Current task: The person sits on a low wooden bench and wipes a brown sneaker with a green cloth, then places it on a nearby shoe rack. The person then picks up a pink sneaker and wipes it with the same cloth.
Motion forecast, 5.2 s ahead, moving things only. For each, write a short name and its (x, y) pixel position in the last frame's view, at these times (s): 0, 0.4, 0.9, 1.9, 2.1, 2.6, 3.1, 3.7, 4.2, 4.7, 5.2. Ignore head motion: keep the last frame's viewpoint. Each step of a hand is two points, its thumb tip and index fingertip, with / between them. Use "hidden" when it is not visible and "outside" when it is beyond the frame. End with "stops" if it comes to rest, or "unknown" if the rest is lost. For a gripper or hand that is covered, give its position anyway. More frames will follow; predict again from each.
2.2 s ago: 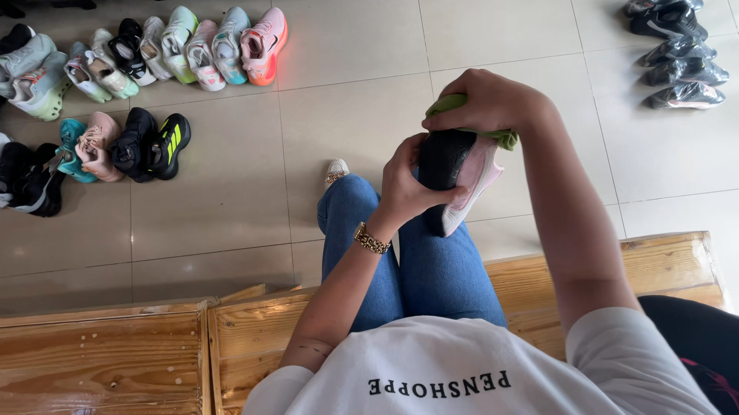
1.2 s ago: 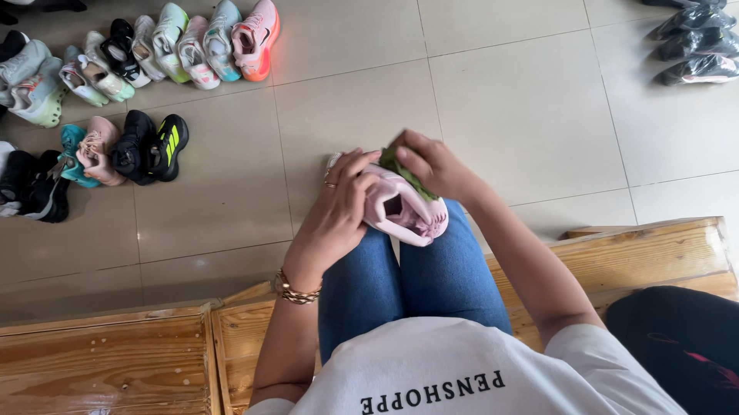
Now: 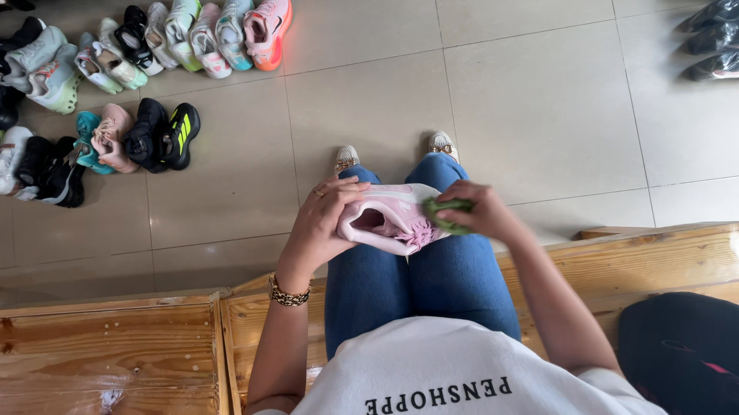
pink sneaker with white stripe: (395, 219) (385, 228) (401, 195) (400, 190) (409, 193) (411, 186) (398, 191) (413, 186) (404, 191) (411, 188) (405, 192)
green cloth: (446, 213) (387, 205) (327, 193) (498, 149) (485, 141) (335, 192) (412, 182) (357, 186) (419, 185) (345, 194) (473, 180)
left hand: (374, 238)/(367, 205) (376, 255)/(350, 201) (328, 187)/(335, 192) (373, 215)/(357, 185) (385, 208)/(367, 183) (314, 184)/(351, 163) (309, 185)/(360, 179) (309, 181)/(348, 176) (317, 188)/(365, 184) (312, 186)/(348, 174) (315, 196)/(369, 189)
right hand: (436, 223)/(437, 208) (378, 213)/(373, 200) (327, 219)/(321, 199) (491, 144)/(504, 141) (473, 150)/(501, 130) (334, 220)/(327, 186) (405, 198)/(402, 195) (332, 222)/(337, 195) (421, 202)/(411, 192) (352, 210)/(332, 209) (471, 189)/(462, 174)

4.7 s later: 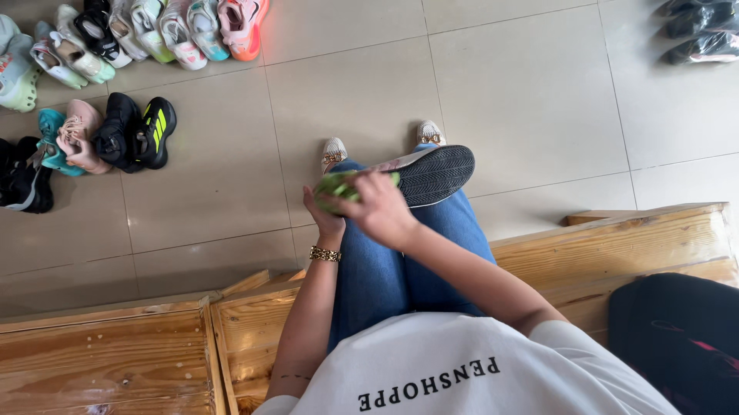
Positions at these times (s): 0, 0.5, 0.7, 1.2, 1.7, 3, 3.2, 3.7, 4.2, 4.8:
pink sneaker with white stripe: (406, 180) (401, 185) (401, 183) (402, 181) (400, 180) (395, 184) (403, 179) (403, 187) (393, 174) (394, 166)
green cloth: (339, 189) (470, 169) (480, 150) (466, 173) (408, 180) (390, 160) (331, 200) (494, 164) (488, 129) (432, 151)
left hand: (303, 182)/(340, 167) (308, 192)/(363, 182) (304, 187)/(358, 179) (309, 185)/(357, 180) (313, 180)/(360, 180) (306, 178)/(358, 175) (313, 179)/(355, 175) (348, 198)/(342, 185) (378, 216)/(326, 180) (378, 212)/(330, 161)
right hand: (347, 206)/(327, 205) (468, 178)/(459, 163) (478, 164)/(474, 148) (473, 187)/(454, 178) (413, 197)/(397, 196) (401, 177)/(384, 164) (338, 213)/(322, 218) (495, 157)/(498, 134) (482, 149)/(480, 120) (436, 173)/(417, 168)

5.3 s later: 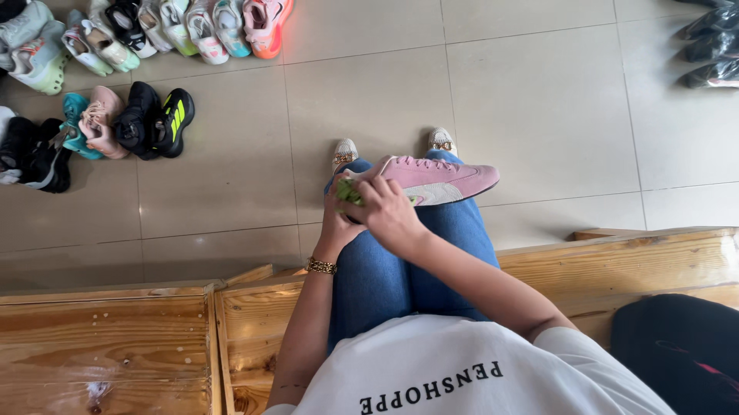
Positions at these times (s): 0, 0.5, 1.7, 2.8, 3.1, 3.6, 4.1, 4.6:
pink sneaker with white stripe: (420, 184) (420, 195) (405, 179) (408, 184) (409, 178) (395, 172) (380, 149) (399, 184)
green cloth: (350, 193) (506, 187) (441, 156) (483, 153) (380, 190) (502, 192) (430, 156) (432, 140)
left hand: (386, 219)/(350, 172) (386, 236)/(352, 179) (370, 206)/(340, 162) (365, 208)/(340, 165) (364, 209)/(338, 166) (354, 181)/(326, 172) (432, 233)/(371, 238) (342, 170)/(327, 156)
right hand: (349, 214)/(344, 214) (500, 176)/(501, 161) (433, 180)/(429, 168) (476, 168)/(475, 162) (382, 210)/(376, 207) (509, 186)/(511, 172) (420, 171)/(422, 141) (429, 193)/(409, 136)

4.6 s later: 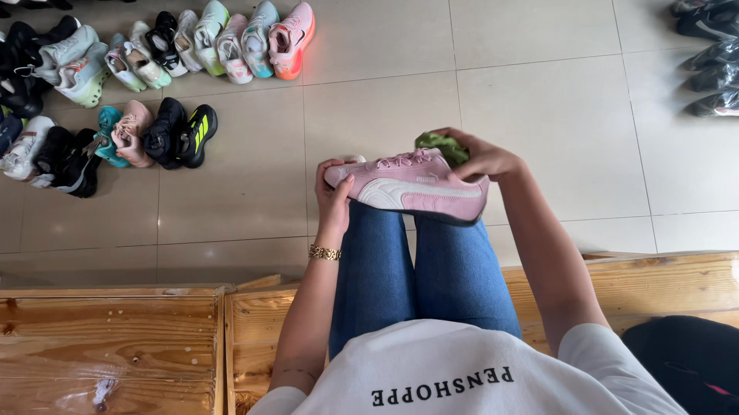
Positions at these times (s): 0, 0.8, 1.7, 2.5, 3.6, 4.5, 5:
pink sneaker with white stripe: (410, 187) (402, 185) (413, 163) (415, 163) (409, 166) (410, 188) (417, 181)
green cloth: (442, 146) (415, 176) (349, 155) (361, 160) (488, 153) (483, 173) (411, 161)
left hand: (357, 171)/(343, 158) (342, 176)/(343, 167) (337, 161)/(339, 157) (337, 160)/(338, 158) (348, 168)/(344, 155) (392, 222)/(354, 170) (390, 194)/(365, 160)
right hand: (438, 195)/(421, 143) (416, 196)/(408, 183) (340, 174)/(335, 161) (353, 177)/(350, 166) (478, 164)/(476, 141) (485, 159)/(481, 143) (402, 177)/(398, 164)

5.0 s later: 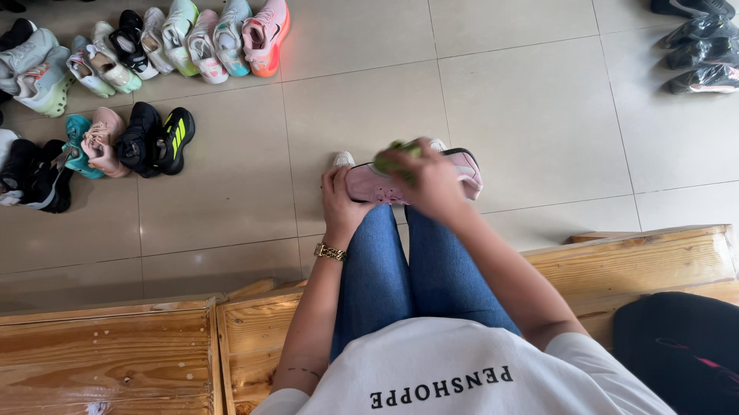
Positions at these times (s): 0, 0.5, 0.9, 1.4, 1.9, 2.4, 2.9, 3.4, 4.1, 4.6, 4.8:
pink sneaker with white stripe: (406, 181) (408, 189) (409, 188) (423, 177) (412, 176) (412, 173) (414, 171) (407, 167) (392, 165) (387, 173) (393, 169)
green cloth: (398, 160) (449, 144) (411, 167) (381, 174) (383, 156) (387, 198) (367, 206) (496, 149) (478, 170) (416, 136) (321, 161)
left hand: (379, 196)/(351, 163) (382, 196)/(354, 170) (380, 198)/(351, 170) (379, 197)/(351, 169) (384, 207)/(357, 172) (381, 198)/(360, 174) (362, 201)/(355, 172) (372, 193)/(351, 160) (326, 177)/(338, 191) (313, 169)/(333, 167) (299, 170)/(329, 170)
right hand: (390, 178)/(386, 164) (440, 165)/(436, 158) (412, 193)/(401, 179) (388, 196)/(369, 188) (394, 174)/(370, 173) (399, 216)/(385, 215) (376, 220)/(363, 224) (492, 144)/(489, 122) (458, 165)/(463, 151) (403, 157)/(401, 130) (323, 178)/(310, 166)

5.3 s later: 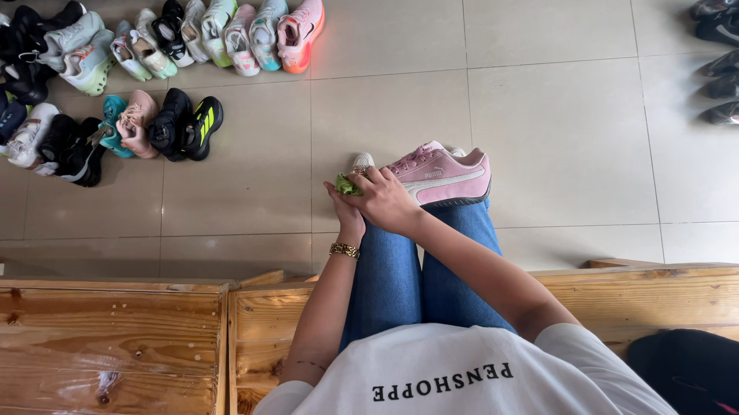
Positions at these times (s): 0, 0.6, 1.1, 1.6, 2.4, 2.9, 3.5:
green cloth: (348, 186) (427, 189) (460, 167) (498, 179) (530, 177) (510, 169) (507, 167)
left hand: (325, 174)/(350, 160) (353, 173)/(365, 173) (360, 177)/(370, 173) (386, 180)/(370, 173) (387, 184)/(371, 177) stops
right hand: (348, 206)/(339, 204) (434, 209)/(417, 204) (461, 193)/(457, 163) (494, 199)/(490, 180) (525, 189)/(519, 172) (508, 189)/(499, 174) (509, 184)/(498, 165)

